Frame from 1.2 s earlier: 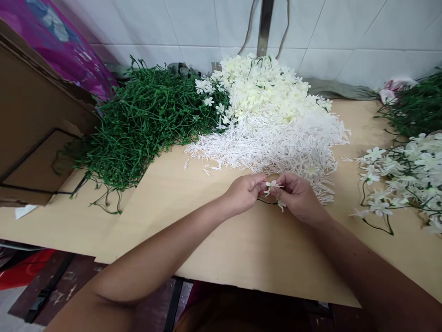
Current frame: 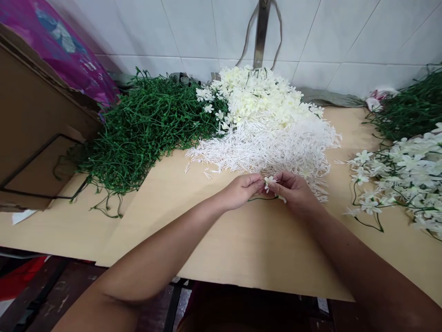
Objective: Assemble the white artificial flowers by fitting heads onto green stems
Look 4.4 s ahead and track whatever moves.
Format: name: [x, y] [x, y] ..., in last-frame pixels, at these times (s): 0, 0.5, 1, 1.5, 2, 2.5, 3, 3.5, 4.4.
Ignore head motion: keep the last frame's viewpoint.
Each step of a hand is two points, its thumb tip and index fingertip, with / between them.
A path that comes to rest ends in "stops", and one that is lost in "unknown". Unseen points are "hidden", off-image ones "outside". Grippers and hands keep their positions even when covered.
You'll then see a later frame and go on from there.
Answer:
green stem with white flowers: [271, 188] [271, 189] [267, 190] [306, 176] hidden hidden hidden hidden hidden
left hand: [271, 181]/[259, 193] [271, 180]/[258, 192] [271, 185]/[256, 194] [268, 176]/[262, 193] [270, 190]/[266, 200] [271, 192]/[262, 201] [269, 188]/[261, 198] [269, 190]/[262, 199] [267, 192]/[262, 201]
right hand: [268, 185]/[271, 185] [267, 185]/[271, 185] [261, 188]/[271, 188] [317, 175]/[323, 176] unknown

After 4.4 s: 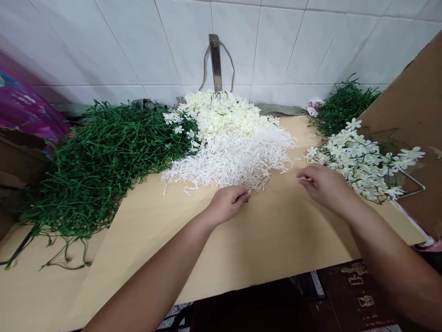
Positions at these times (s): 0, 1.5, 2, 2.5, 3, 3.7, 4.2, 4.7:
white flower head: hidden [245, 176] [242, 186] [235, 187] [240, 190] stops
left hand: [247, 195]/[244, 205] [240, 179]/[242, 178] [244, 181]/[239, 187] [241, 184]/[235, 189] [247, 183]/[241, 193] [247, 181]/[240, 194] [247, 180]/[240, 192] [247, 179]/[241, 190]
right hand: [304, 180]/[300, 181] [248, 179]/[251, 180] [244, 189]/[246, 188] [242, 191]/[247, 184] [241, 194]/[245, 189] [244, 191]/[246, 191] [243, 189]/[246, 191] [243, 188]/[247, 186]

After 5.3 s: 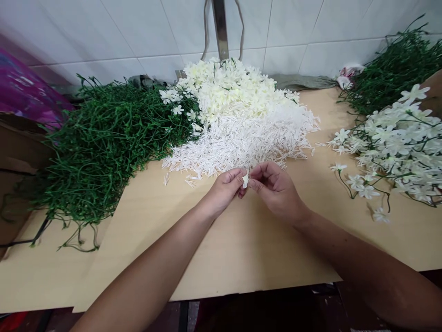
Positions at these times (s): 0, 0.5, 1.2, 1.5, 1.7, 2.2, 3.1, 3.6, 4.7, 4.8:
left hand: [254, 171]/[245, 184] [254, 169]/[247, 183] [248, 168]/[242, 175] [255, 177]/[249, 175] [254, 177]/[248, 176] [247, 177]/[246, 179] [253, 178]/[248, 179] [249, 176]/[241, 175] [251, 182]/[244, 173] [250, 181]/[243, 173]

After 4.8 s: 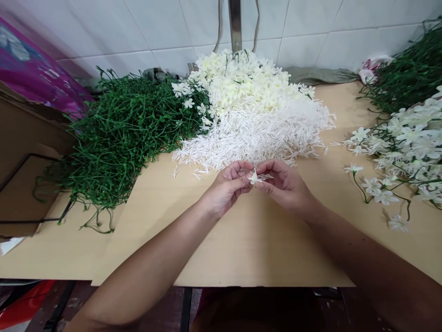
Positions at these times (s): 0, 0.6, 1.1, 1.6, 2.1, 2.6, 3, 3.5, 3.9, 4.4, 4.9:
white flower head: [254, 178] [261, 180] [263, 180] [263, 181] [266, 180] [265, 182] [271, 173] [269, 173] [266, 178] [261, 183] [260, 184]
thin green stem: hidden hidden hidden [169, 88] [185, 115] [252, 185] [243, 183] [243, 188] [239, 193] [236, 199] [238, 197]
left hand: [258, 178]/[251, 169] [260, 179]/[256, 176] [189, 125]/[190, 116] [167, 82]/[174, 87] [183, 110]/[172, 114] [272, 179]/[254, 174] [261, 179]/[255, 171] [264, 177]/[257, 186] [262, 182]/[259, 191] [256, 185]/[254, 193] [256, 180]/[249, 191]
right hand: [257, 183]/[260, 176] [265, 181]/[261, 179] [267, 178]/[269, 183] [267, 180]/[269, 185] [271, 178]/[273, 181] [265, 186]/[267, 186] [272, 176]/[274, 178] [270, 175]/[273, 180] [268, 180]/[274, 186] [262, 185]/[270, 191] [256, 187]/[267, 191]

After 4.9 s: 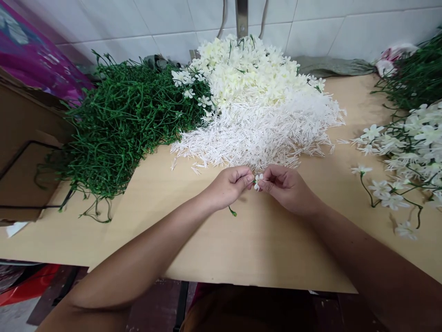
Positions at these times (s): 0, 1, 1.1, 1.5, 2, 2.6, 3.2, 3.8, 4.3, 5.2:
white flower head: [258, 182] [254, 180] [255, 180] [253, 180] [255, 175] [260, 171] [263, 178] [260, 177] [264, 179] [261, 178]
left hand: [255, 177]/[247, 188] [260, 173]/[246, 187] [260, 173]/[245, 187] [259, 174]/[246, 187] [260, 171]/[248, 184] [260, 173]/[255, 185] [260, 175]/[257, 187] [256, 176]/[257, 188] [256, 178]/[256, 190] [254, 184]/[257, 194]
right hand: [254, 184]/[265, 189] [251, 182]/[260, 184] [252, 182]/[261, 184] [249, 181]/[260, 184] [252, 178]/[259, 180] [258, 174]/[266, 175] [259, 182]/[268, 182] [257, 182]/[263, 184] [260, 181]/[264, 186] [259, 183]/[261, 188]

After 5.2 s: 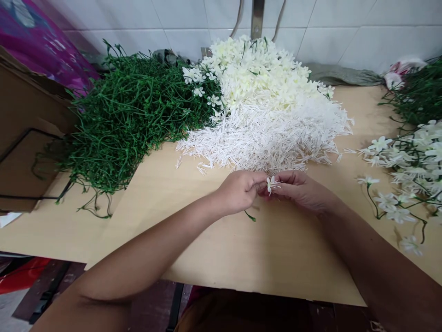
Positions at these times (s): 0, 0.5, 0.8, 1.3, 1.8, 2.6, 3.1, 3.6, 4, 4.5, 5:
white flower head: [271, 184] [271, 185] [274, 183] [272, 174] [268, 183] [267, 184] [264, 181] [263, 179] [263, 181] [267, 176] [267, 177]
thin green stem: [249, 202] [251, 203] [253, 199] [248, 195] [245, 193] [245, 193] [243, 191] [244, 188] [245, 188] [249, 194] [250, 191]
left hand: [262, 188]/[264, 199] [269, 187]/[268, 201] [271, 181]/[265, 194] [265, 175]/[260, 188] [264, 174]/[261, 184] [267, 180]/[261, 178] [264, 176]/[259, 176] [263, 175]/[257, 172] [265, 175]/[258, 173] [274, 184]/[264, 173] [265, 179]/[260, 175]
right hand: [269, 189]/[270, 194] [269, 191]/[268, 197] [270, 189]/[271, 192] [278, 175]/[270, 183] [270, 183]/[270, 183] [272, 183]/[269, 180] [268, 188]/[266, 178] [266, 182]/[265, 178] [265, 183]/[267, 180] [269, 177]/[273, 178] [264, 182]/[269, 178]

